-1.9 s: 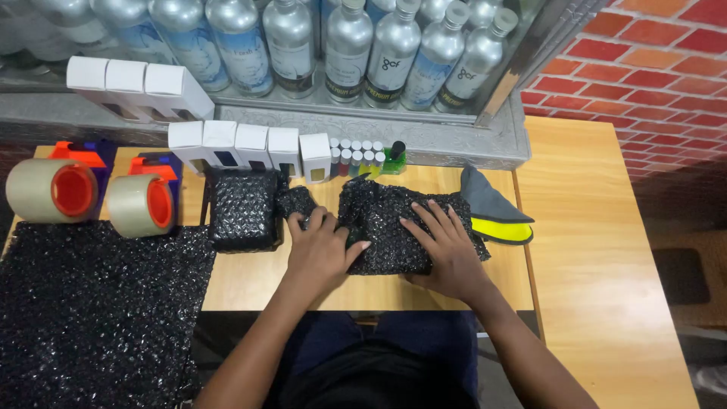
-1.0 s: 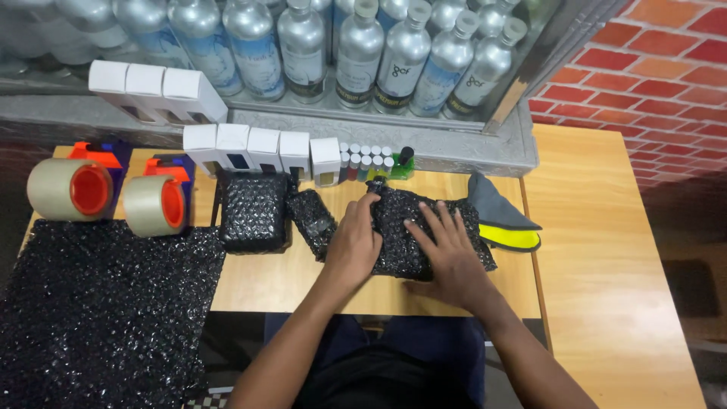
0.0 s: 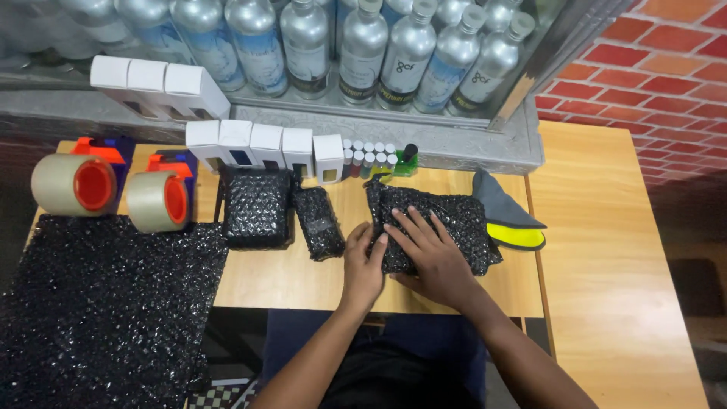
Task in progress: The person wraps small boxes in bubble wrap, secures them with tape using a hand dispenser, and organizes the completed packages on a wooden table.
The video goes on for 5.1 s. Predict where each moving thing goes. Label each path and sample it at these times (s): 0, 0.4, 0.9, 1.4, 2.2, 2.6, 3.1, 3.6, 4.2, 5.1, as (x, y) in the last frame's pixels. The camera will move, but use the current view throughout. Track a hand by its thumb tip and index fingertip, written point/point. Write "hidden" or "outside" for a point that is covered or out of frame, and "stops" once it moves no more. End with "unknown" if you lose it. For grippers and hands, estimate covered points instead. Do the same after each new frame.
left hand: (385, 235)/(374, 222) (366, 229)/(376, 222) (404, 248)/(378, 217) (425, 264)/(393, 220) (437, 275)/(439, 238) (426, 271)/(433, 242) (448, 259)/(426, 235) (432, 251)/(420, 209) (433, 239)/(420, 207) (455, 266)/(464, 242)
right hand: (390, 276)/(385, 227) (387, 275)/(384, 224) (414, 260)/(417, 192) (414, 282)/(399, 205) (489, 255)/(508, 241) (449, 243)/(463, 249) (467, 244)/(475, 244) (468, 235)/(464, 239) (427, 265)/(446, 233) (492, 231)/(480, 250)

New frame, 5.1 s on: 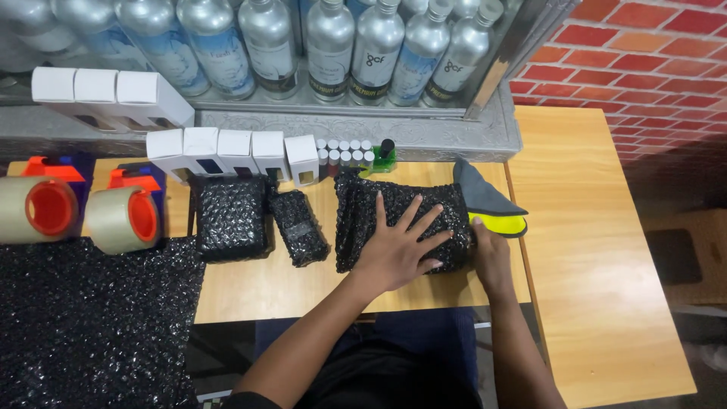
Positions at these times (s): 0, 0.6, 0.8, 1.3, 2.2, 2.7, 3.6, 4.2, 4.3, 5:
black bubble wrap sheet: (403, 224) (400, 224) (399, 223) (400, 224) (397, 226) (400, 225) (402, 242) (407, 239) (408, 240) (397, 229)
left hand: (442, 260)/(449, 233) (442, 264)/(446, 236) (444, 265)/(446, 236) (401, 214)/(386, 185) (382, 202)/(359, 179) (362, 197)/(344, 179) (386, 238)/(364, 210) (419, 220)/(400, 202) (414, 221)/(399, 208) (394, 210)/(384, 199)
right hand: (477, 220)/(466, 239) (460, 217)/(465, 215) (452, 218)/(459, 211) (406, 232)/(413, 191) (429, 198)/(428, 182) (432, 189)/(436, 191) (403, 231)/(415, 200) (429, 271)/(446, 248) (419, 267)/(437, 242) (414, 247)/(425, 226)

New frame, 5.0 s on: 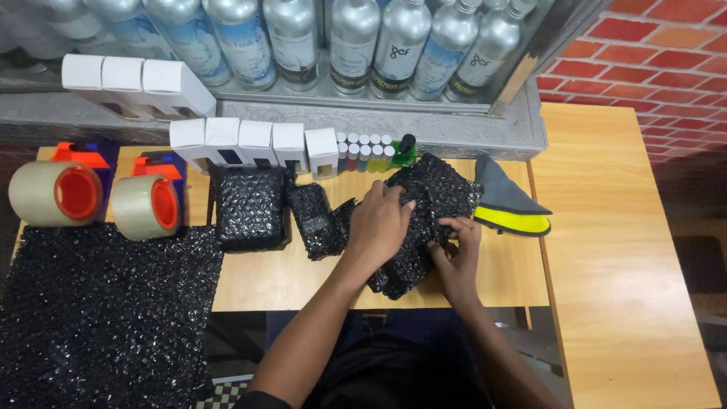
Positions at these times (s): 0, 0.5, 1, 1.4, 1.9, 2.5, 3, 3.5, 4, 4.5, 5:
black bubble wrap sheet: (413, 225) (416, 226) (424, 233) (428, 234) (428, 234) (411, 234) (408, 244) (402, 247) (397, 253) (398, 252) (401, 248)
left hand: (413, 206)/(401, 195) (499, 243)/(478, 232) (531, 254)/(507, 253) (532, 283)/(540, 259) (486, 302)/(466, 232) (427, 273)/(456, 237) (445, 268)/(467, 258) (451, 281)/(457, 278) (424, 324)/(455, 307) (439, 324)/(449, 305) (428, 329)/(446, 303)
right hand: (430, 244)/(442, 223) (469, 241)/(473, 225) (485, 236)/(492, 220) (502, 240)/(512, 225) (499, 252)/(510, 237) (475, 251)/(478, 232) (461, 222)/(467, 218) (472, 237)/(475, 225) (431, 248)/(418, 206) (438, 247)/(405, 207) (440, 240)/(423, 204)

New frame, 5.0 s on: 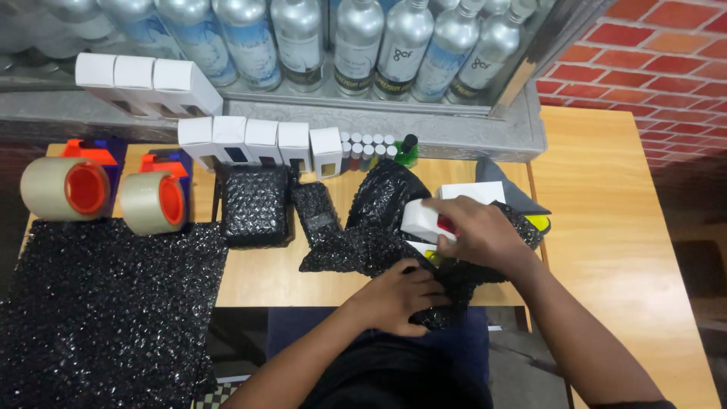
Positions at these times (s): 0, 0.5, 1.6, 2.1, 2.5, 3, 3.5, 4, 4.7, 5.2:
black bubble wrap sheet: (403, 248) (406, 234) (417, 231) (414, 229) (415, 226) (404, 227) (402, 224) (403, 261) (405, 266) (405, 268)
white box with red bottle: (429, 220) (456, 152) (438, 157) stops
small white box: (471, 193) (471, 193) (471, 189) (475, 182) (467, 164) stops
white box with yellow bottle: (425, 251) (425, 251) (425, 251) (425, 251) (425, 251) (417, 252) (420, 247) (480, 189) (374, 179) (381, 176)
left hand: (430, 327)/(448, 302) (434, 329)/(447, 302) (433, 327)/(445, 301) (432, 326)/(445, 300) (431, 329)/(442, 304) (431, 332)/(438, 307) (433, 316)/(424, 298) (417, 322)/(407, 309) stops
right hand: (442, 240)/(425, 203) (460, 167)/(477, 127) (489, 213)/(480, 182) (487, 200)/(483, 166) (469, 176)/(470, 143) (423, 246)/(418, 238) (424, 266)/(416, 244) (472, 214)/(500, 165) (369, 195)/(382, 155) (376, 197)/(374, 157)

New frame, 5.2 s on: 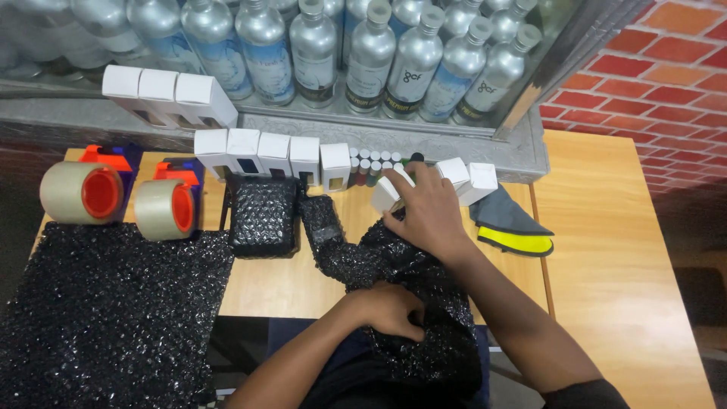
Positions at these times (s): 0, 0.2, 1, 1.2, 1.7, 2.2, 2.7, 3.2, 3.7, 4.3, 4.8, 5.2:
black bubble wrap sheet: (411, 282) (412, 279) (401, 276) (404, 273) (451, 215) (494, 225) (482, 209) (572, 256) (490, 245) (455, 271) (449, 294) (435, 290)
white box with yellow bottle: (391, 191) (391, 193) (405, 186) stops
small narrow bubble-wrapped package: (321, 223) (321, 223) (311, 226) (315, 224) (315, 224) (315, 224) (360, 224) (371, 222) (328, 208) (324, 190) stops
left hand: (423, 337)/(414, 327) (423, 336)/(413, 326) (423, 334)/(419, 323) (437, 323)/(441, 316) (322, 167)/(334, 153) (349, 288)/(364, 234) (340, 222)/(349, 205) (364, 245)/(366, 211) (339, 226)/(305, 207) (435, 267)/(429, 196) (401, 263)/(377, 254) (375, 243)/(352, 198)
right hand: (385, 211)/(385, 172) (395, 205)/(396, 167) (331, 234)/(295, 213) (333, 239)/(308, 200) (551, 241)/(521, 213) (577, 184)/(577, 174) (572, 187)/(553, 158) (602, 214)/(596, 204) (549, 220)/(545, 213) (476, 248)/(490, 257) (540, 312)/(538, 290) (524, 260)/(507, 227)

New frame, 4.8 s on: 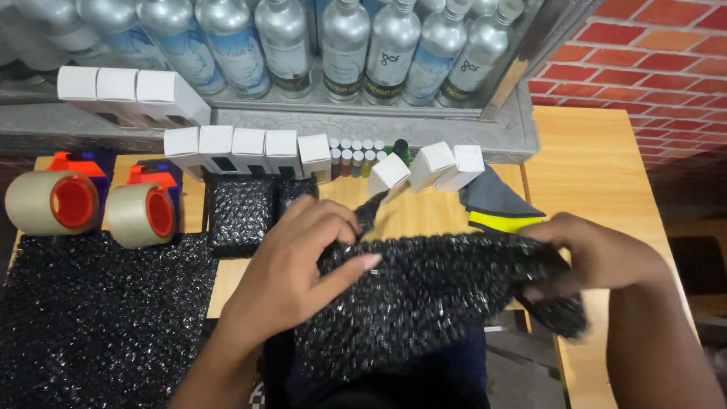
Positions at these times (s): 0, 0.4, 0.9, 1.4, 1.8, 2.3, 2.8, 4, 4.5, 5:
black bubble wrap sheet: (426, 293) (417, 286) (401, 270) (394, 266) stops
white box with yellow bottle: (389, 176) (389, 176) (389, 176) (389, 176) (385, 178) (387, 183) (388, 246) (374, 249) stops
left hand: (374, 265)/(350, 255) (353, 241)/(330, 194) (401, 290)/(398, 246) (390, 268)/(377, 225) (390, 269)/(376, 223) (390, 267)/(375, 220) (354, 214)/(364, 196) (375, 246)/(362, 210) (390, 277)/(364, 211) (380, 295)/(373, 215)
right hand: (527, 301)/(524, 279) (512, 247)/(494, 213) (483, 229)/(491, 190) (417, 264)/(414, 234) (400, 206)/(384, 164) (407, 197)/(393, 162) (392, 252)/(381, 212) (388, 215)/(384, 204) (436, 185)/(422, 146) (443, 182)/(430, 140)

